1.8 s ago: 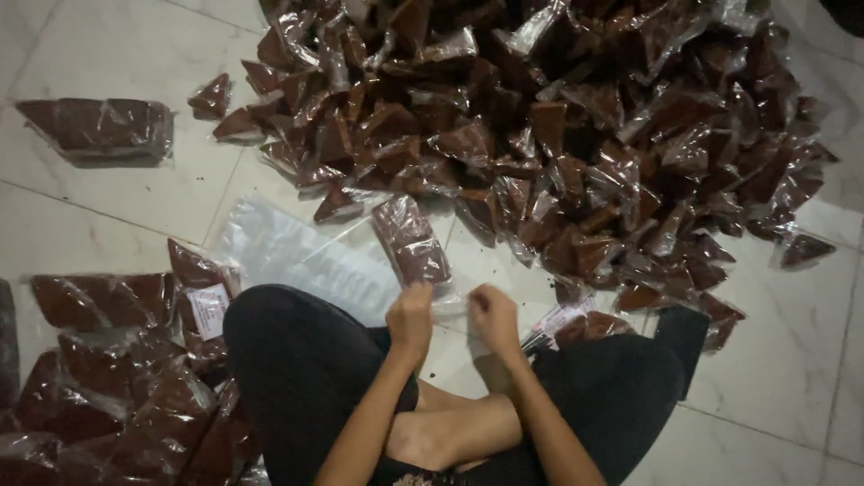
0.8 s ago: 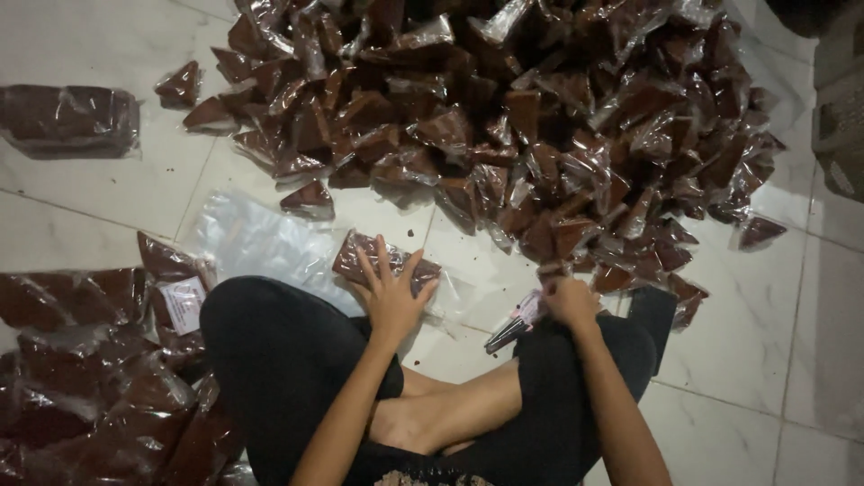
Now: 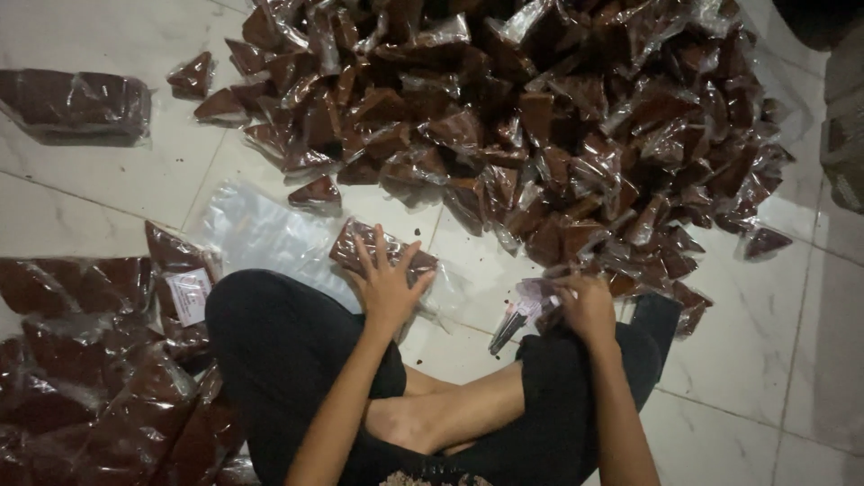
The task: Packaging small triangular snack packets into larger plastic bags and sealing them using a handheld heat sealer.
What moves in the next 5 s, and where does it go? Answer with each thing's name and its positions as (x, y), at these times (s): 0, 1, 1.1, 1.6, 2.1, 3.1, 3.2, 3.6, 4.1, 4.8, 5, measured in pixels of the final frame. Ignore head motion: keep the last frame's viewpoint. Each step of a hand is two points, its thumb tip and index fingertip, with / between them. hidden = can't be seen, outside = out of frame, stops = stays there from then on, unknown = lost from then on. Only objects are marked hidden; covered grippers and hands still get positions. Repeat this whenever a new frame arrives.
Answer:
clear plastic bag of snacks: (389, 257) (380, 259) (378, 253) (377, 252) (377, 252) (378, 254) (374, 251) (376, 248) (377, 256) (425, 281) (467, 314)
white paper label: (537, 293) (399, 270) (397, 268) (403, 275) (396, 270) (386, 263) (383, 260) (380, 252) (381, 262) (436, 281) hidden
triangular brown snack packet: hidden hidden hidden (422, 149) (452, 250) (456, 314) (484, 279) (427, 317) (422, 283) hidden hidden
triangular brown snack packet: hidden hidden (475, 201) (504, 221) (564, 258) (465, 311) (490, 273) (433, 317) hidden hidden hidden
left hand: (434, 275)/(420, 246) (406, 271)/(392, 236) (407, 271)/(393, 233) (437, 160)/(444, 153) (446, 243)/(448, 238) (412, 302)/(414, 295) (410, 303)/(409, 292) (419, 302)/(419, 302) (436, 312)/(432, 310) (471, 336)/(468, 295) (480, 342)/(486, 295)
right hand: (561, 291)/(557, 284) (411, 287)/(413, 302) (447, 285)/(443, 278) (496, 237)/(504, 230) (541, 263)/(564, 249) (451, 339)/(447, 301) (472, 297)/(498, 261) (421, 341)/(408, 310) (435, 295)/(431, 292) (510, 278)/(482, 288) (546, 323)/(536, 304)

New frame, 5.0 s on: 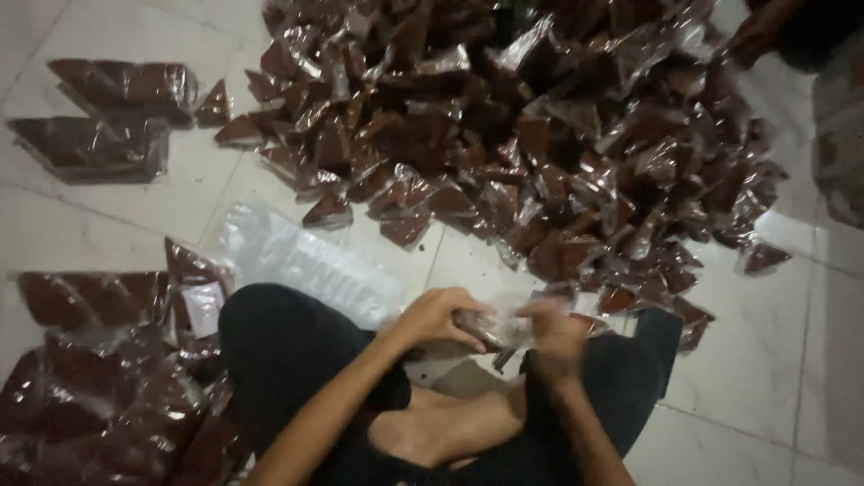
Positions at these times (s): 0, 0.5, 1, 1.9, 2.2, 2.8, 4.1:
clear plastic bag of snacks: (466, 328) (472, 339) (476, 359) (481, 356) (463, 364) (457, 343) hidden
small metal stapler-like sealer: hidden hidden hidden hidden (508, 355) (511, 320) (521, 321)
left hand: (480, 356)/(485, 311) (474, 344)/(475, 338) (474, 375)/(469, 365) (489, 360)/(490, 331) (477, 353)/(469, 336) (479, 339)/(470, 330) (384, 337)/(362, 305)
right hand: (542, 336)/(532, 317) (527, 354)/(532, 351) (483, 377)/(494, 330) (493, 330)/(478, 327) (506, 344)/(505, 334) (498, 305)/(485, 314) (337, 229)/(357, 202)

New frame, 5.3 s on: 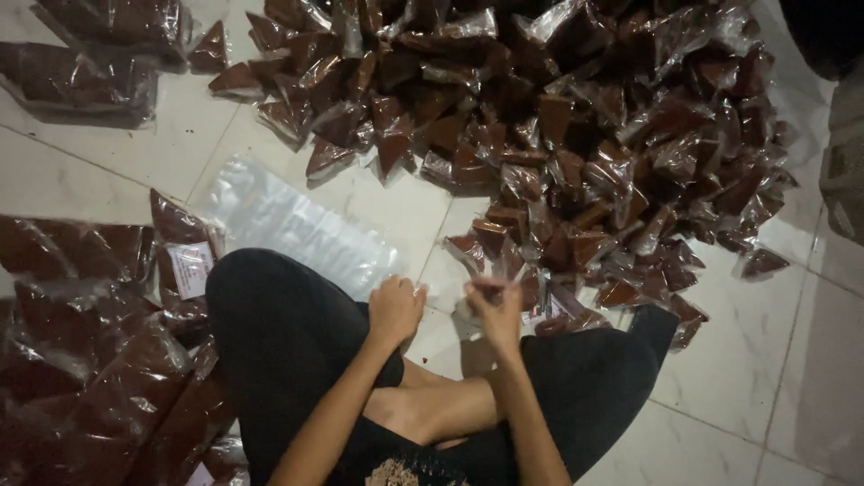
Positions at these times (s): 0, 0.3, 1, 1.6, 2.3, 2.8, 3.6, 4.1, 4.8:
clear plastic bag of snacks: hidden hidden hidden hidden hidden hidden hidden (325, 260) (347, 263)
triangular brown snack packet: (490, 289) (433, 279) (410, 267) (455, 343) (413, 320) (451, 312) (433, 310) (430, 301) (437, 294)
left hand: (427, 293)/(409, 296) (425, 292)/(402, 295) (365, 275)/(366, 279) (373, 280)/(370, 279) (374, 281)/(369, 280) (374, 282)/(371, 281) (373, 284)/(371, 285) (396, 295)/(394, 286) (383, 298)/(385, 285)
right hand: (460, 291)/(476, 283) (464, 337)/(456, 314) (396, 271)/(395, 240) (437, 343)/(448, 330) (427, 328)/(404, 308) (461, 316)/(457, 304) (472, 318)/(476, 325) (432, 322)/(443, 288) (431, 313)/(446, 267)

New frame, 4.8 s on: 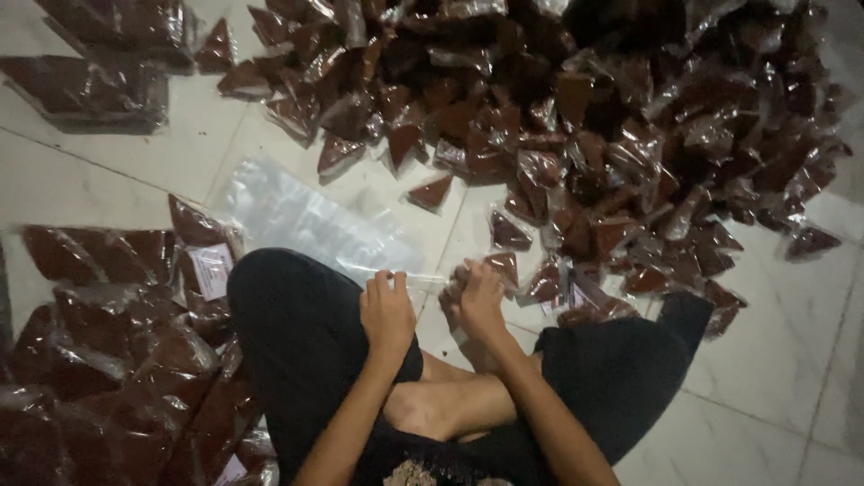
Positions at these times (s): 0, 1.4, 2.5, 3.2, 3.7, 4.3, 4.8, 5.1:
clear plastic bag of snacks: (365, 257) (414, 276) (422, 281) (420, 248) (420, 248) (421, 234) (428, 243) (432, 249)
triangular brown snack packet: (432, 193) (441, 199) (446, 286) hidden hidden hidden hidden hidden
triangular brown snack packet: (456, 286) (424, 287) hidden hidden hidden hidden hidden hidden
triangular brown snack packet: (502, 267) (498, 277) (472, 305) hidden hidden hidden hidden hidden
triangular brown snack packet: (508, 231) (508, 231) (508, 231) (508, 231) (495, 251) (485, 298) (443, 268) hidden
triangular brown snack packet: (544, 282) (544, 282) (544, 282) (553, 280) (534, 281) (490, 293) hidden hidden
left hand: (402, 292)/(402, 279) (431, 209)/(446, 185) (465, 338)/(462, 279) (505, 302)/(508, 270) (494, 244)/(490, 236) (430, 304)/(436, 277) (457, 296)/(455, 294) (476, 309)/(468, 302)
right hand: (451, 306)/(465, 259) (473, 298)/(469, 275) (458, 323)/(471, 282) (506, 289)/(533, 284) (514, 286)/(529, 285) (469, 317)/(476, 288) (465, 284)/(449, 289) (463, 301)/(463, 273)

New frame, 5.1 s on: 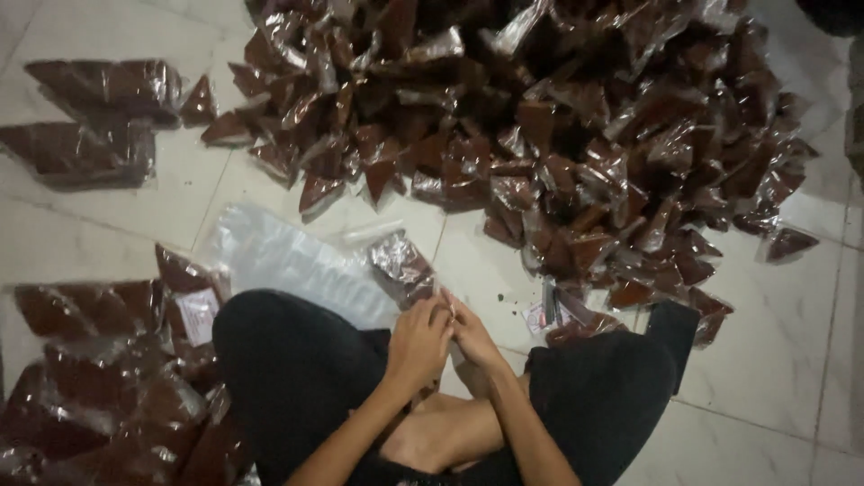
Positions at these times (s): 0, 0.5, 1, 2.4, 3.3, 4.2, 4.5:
clear plastic bag of snacks: (402, 270) (399, 265) (399, 265) (399, 255) (412, 237) (400, 266) (410, 269)
white paper label: hidden hidden hidden hidden hidden (484, 321) (428, 282)
triangular brown snack packet: hidden (498, 203) (479, 261) (433, 286) hidden hidden hidden
triangular brown snack packet: hidden (532, 233) (517, 289) (458, 306) hidden hidden hidden
left hand: (454, 325)/(446, 319) (507, 225)/(517, 215) (463, 252)/(459, 242) (442, 328)/(451, 287) (430, 303)/(434, 287) (420, 266)/(409, 239) (406, 264)/(396, 238)
right hand: (445, 319)/(445, 291) (519, 245)/(537, 227) (500, 291)/(512, 278) (444, 328)/(448, 285) (475, 298)/(476, 295) (504, 324)/(503, 316) (443, 296)/(448, 294)

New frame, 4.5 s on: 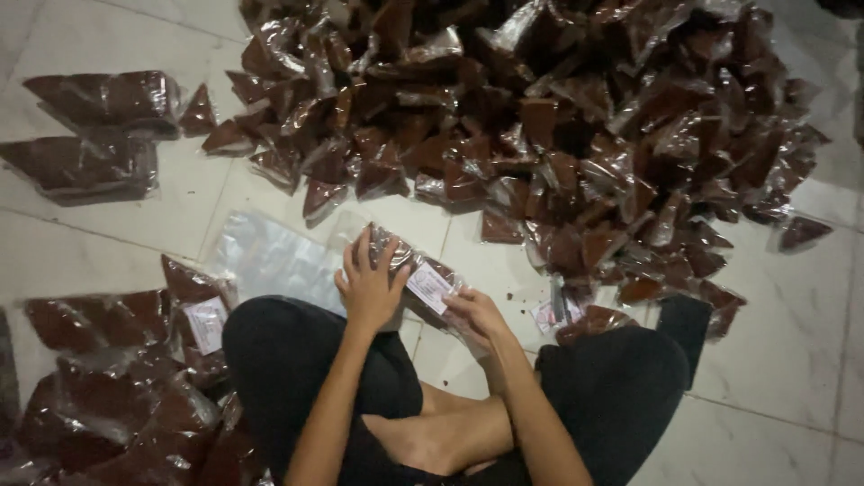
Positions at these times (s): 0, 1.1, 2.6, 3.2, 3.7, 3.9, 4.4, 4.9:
clear plastic bag of snacks: (412, 274) (397, 271) (384, 278) (496, 339) (504, 354) (494, 379) (489, 372) (482, 375)
white paper label: (431, 286) (415, 299) (392, 280) hidden hidden hidden hidden hidden
triangular brown snack packet: hidden (477, 223) (444, 335) hidden hidden hidden hidden hidden
triangular brown snack packet: hidden (508, 263) (453, 342) hidden hidden hidden hidden hidden
left hand: (408, 270)/(397, 243) (456, 235)/(465, 213) (444, 326)/(434, 296) (494, 359)/(500, 318) (481, 347)/(485, 344) (503, 395)/(507, 359) (485, 356)/(485, 360) (496, 368)/(489, 366)
right hand: (446, 300)/(452, 298) (507, 243)/(523, 235) (442, 306)/(435, 329) (514, 359)/(555, 265) (552, 334)/(553, 347) (516, 366)/(515, 382) (507, 368)/(511, 322) (499, 375)/(498, 356)

